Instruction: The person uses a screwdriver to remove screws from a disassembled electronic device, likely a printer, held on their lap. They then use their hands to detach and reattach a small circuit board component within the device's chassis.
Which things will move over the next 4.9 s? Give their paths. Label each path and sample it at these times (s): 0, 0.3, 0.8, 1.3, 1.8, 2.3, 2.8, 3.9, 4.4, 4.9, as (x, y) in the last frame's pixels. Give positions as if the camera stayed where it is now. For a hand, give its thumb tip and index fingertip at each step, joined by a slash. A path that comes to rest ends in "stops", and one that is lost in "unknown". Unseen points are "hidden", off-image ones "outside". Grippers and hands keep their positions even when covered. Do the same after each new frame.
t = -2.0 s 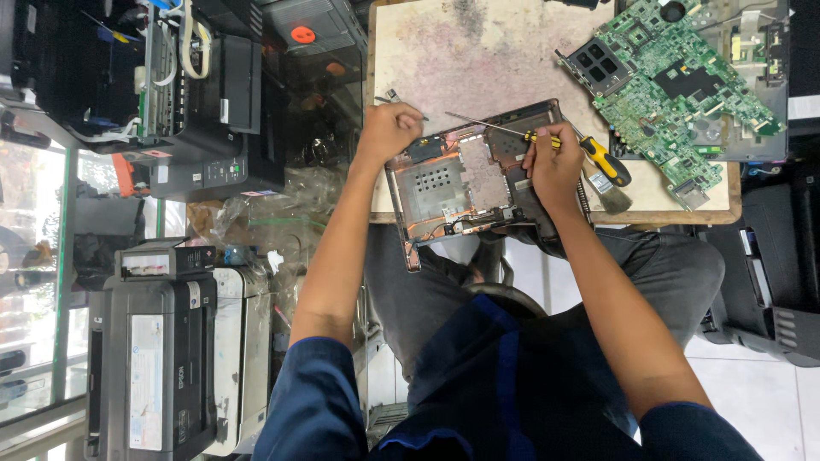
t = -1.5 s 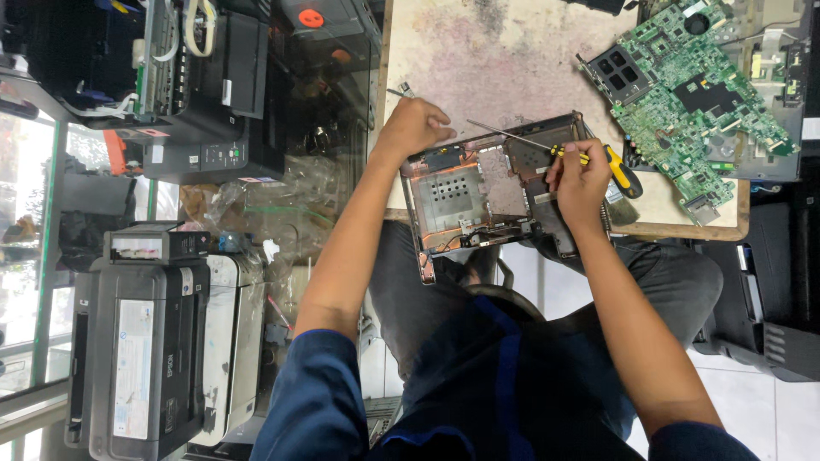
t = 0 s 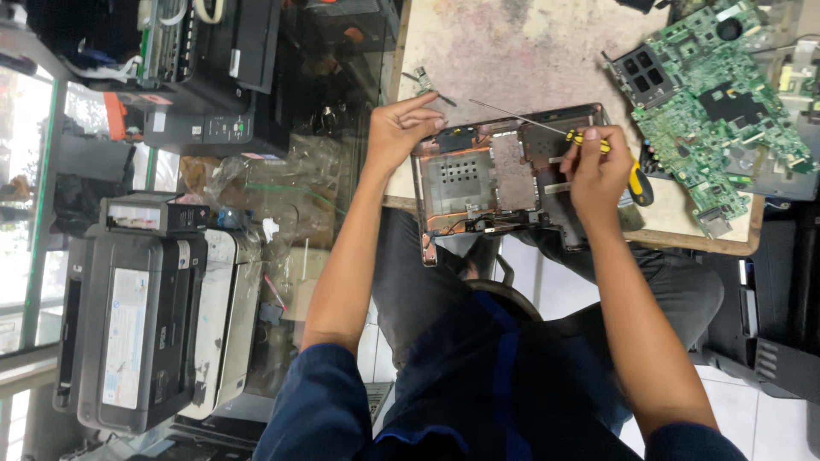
thin yellow-handled screwdriver: (569, 136) (558, 140) (553, 140) (557, 143) (557, 141) (551, 148) (519, 111) (476, 112) (468, 112) (455, 116)
left hand: (442, 125)/(435, 94) (444, 132)/(433, 99) (442, 139)/(435, 108) (441, 141)/(434, 113) (442, 148)/(447, 125) (439, 153)/(438, 117) (460, 179)/(457, 150) (457, 180)/(458, 160) stops
right hand: (594, 129)/(576, 133) (583, 130)/(568, 135) (578, 129)/(564, 136) (581, 130)/(566, 136) (584, 122)/(569, 134) (575, 131)/(561, 140) (534, 94)/(543, 107) (483, 99)/(491, 102) (472, 102)/(480, 105) (456, 106)/(465, 105)

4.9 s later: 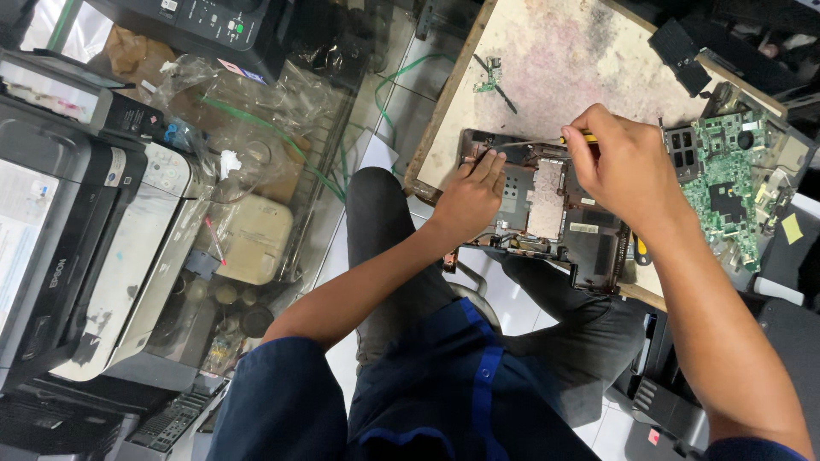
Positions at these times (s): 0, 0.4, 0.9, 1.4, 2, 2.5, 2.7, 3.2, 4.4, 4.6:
thin yellow-handled screwdriver: (564, 141) (563, 139) (613, 139) (617, 152) (621, 153) (616, 154) (614, 156) (594, 158) (577, 129) (573, 130)
left hand: (494, 192)/(501, 173) (494, 191)/(500, 173) (504, 164)/(501, 133) (512, 159)/(512, 151) (509, 159)/(507, 152) (509, 162)/(507, 153) (509, 159)/(505, 151) (502, 164)/(498, 157) (514, 184)/(518, 163) (519, 192)/(519, 171)
right hand: (571, 132)/(580, 135) (571, 132)/(580, 135) (633, 127)/(638, 137) (636, 141)/(641, 148) (642, 142)/(646, 148) (636, 143)/(641, 151) (635, 146)/(639, 151) (603, 155)/(612, 154) (587, 127)/(596, 119) (583, 130)/(588, 126)

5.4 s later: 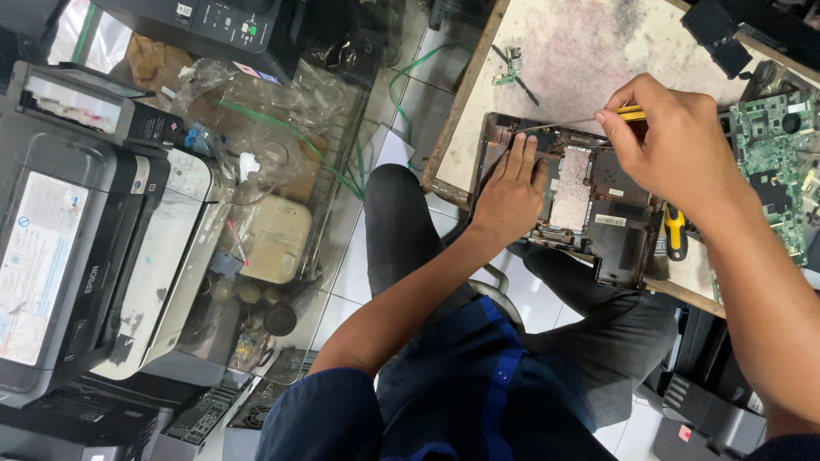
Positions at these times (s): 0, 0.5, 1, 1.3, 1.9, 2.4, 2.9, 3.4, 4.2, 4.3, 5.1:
thin yellow-handled screwdriver: (597, 118) (592, 118) (587, 122) (585, 119) (586, 115) (581, 116) (576, 114) (573, 110) (581, 99) (576, 107) (557, 112)
right hand: (607, 117)/(616, 110) (601, 117)/(611, 111) (592, 123)/(602, 114) (591, 120)/(603, 108) (594, 113)/(606, 104) (590, 115)/(600, 105) (584, 113)/(596, 104) (579, 105)/(592, 97) (588, 102)/(590, 95) (589, 103)/(590, 97) (568, 82)/(597, 75)

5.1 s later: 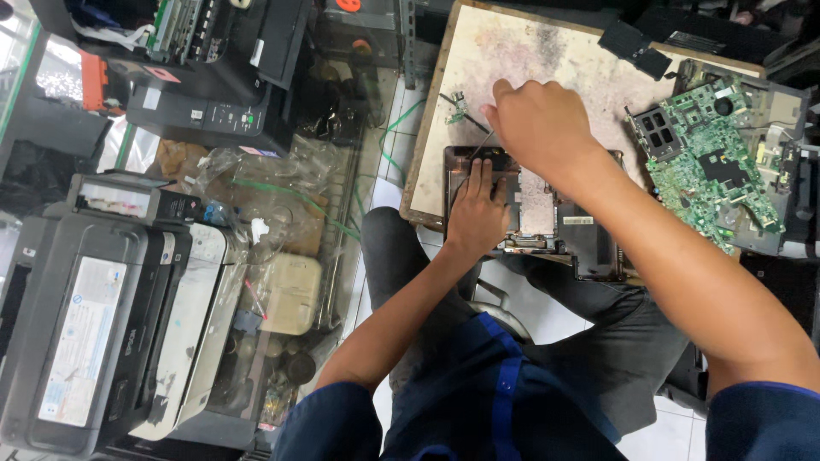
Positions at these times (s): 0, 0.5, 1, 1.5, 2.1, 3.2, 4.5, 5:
thin yellow-handled screwdriver: (488, 134) (489, 127) (480, 134) (482, 126) (480, 115) (503, 119) (505, 133) (514, 138)
left hand: (509, 208)/(502, 179) (509, 207)/(502, 178) (488, 144)/(485, 145) (468, 138)/(466, 146) (460, 139)/(457, 149) (494, 141)/(487, 152) (436, 187)/(435, 176) (448, 219)/(448, 203)
right hand: (488, 109)/(513, 100) (493, 121)/(493, 119) (485, 110)/(509, 109) (479, 119)/(506, 119) (469, 116)/(498, 114) (505, 124)/(500, 123) (518, 134)/(516, 126) (518, 124)/(520, 127)

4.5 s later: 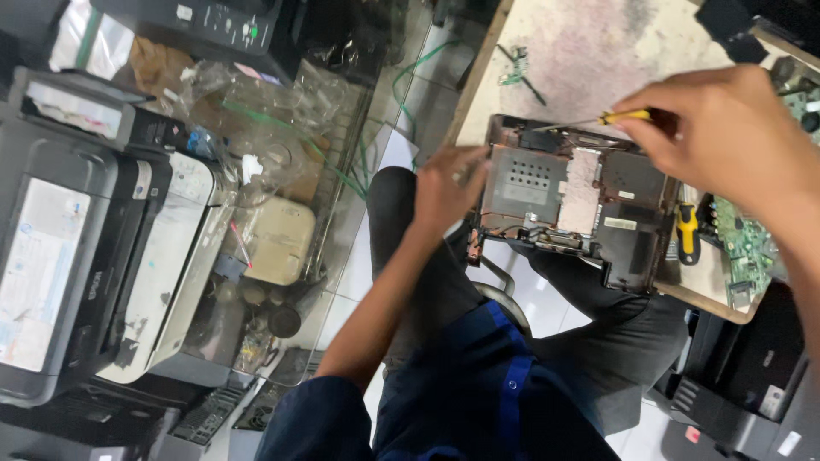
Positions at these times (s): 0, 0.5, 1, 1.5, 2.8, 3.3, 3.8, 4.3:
thin yellow-handled screwdriver: (602, 119) (605, 124) (595, 132) (586, 132) (578, 143) (577, 141) (577, 134) (611, 152)
black laptop bottom chassis: (577, 199) (576, 208) (584, 211) stops
left hand: (486, 163)/(488, 149) (493, 204)/(499, 186) (492, 196)/(500, 182) (526, 159)/(530, 124) (568, 152)/(559, 144) (568, 147)/(544, 141) (569, 143)/(533, 146) (573, 151)/(572, 152)
right hand: (621, 124)/(619, 112) (616, 108)/(616, 111) (601, 139)/(597, 125) (600, 124)/(603, 125) (597, 143)/(599, 127) (613, 153)/(579, 128) (586, 150)/(574, 134) (599, 145)/(609, 124)

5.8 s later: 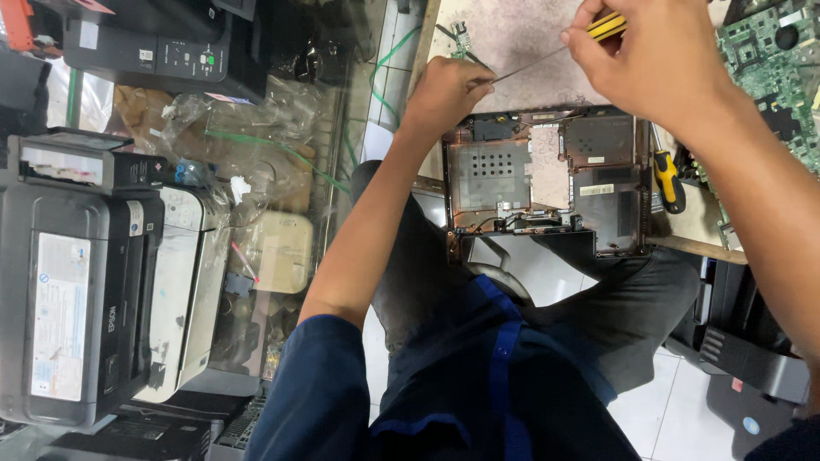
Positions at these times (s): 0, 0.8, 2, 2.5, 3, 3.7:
thin yellow-handled screwdriver: (571, 45) (612, 62) (683, 101) (664, 101) (639, 110) (578, 101)
left hand: (492, 88)/(496, 75) (470, 92)/(462, 105) (487, 127)/(483, 84) (487, 120)/(483, 88) (486, 124)/(477, 73) (515, 183)/(520, 155)
right hand: (574, 33)/(581, 37) (613, 54)/(623, 60) (689, 87)/(708, 87) (684, 68)/(687, 91) (654, 83)/(663, 111) (577, 87)/(594, 93)

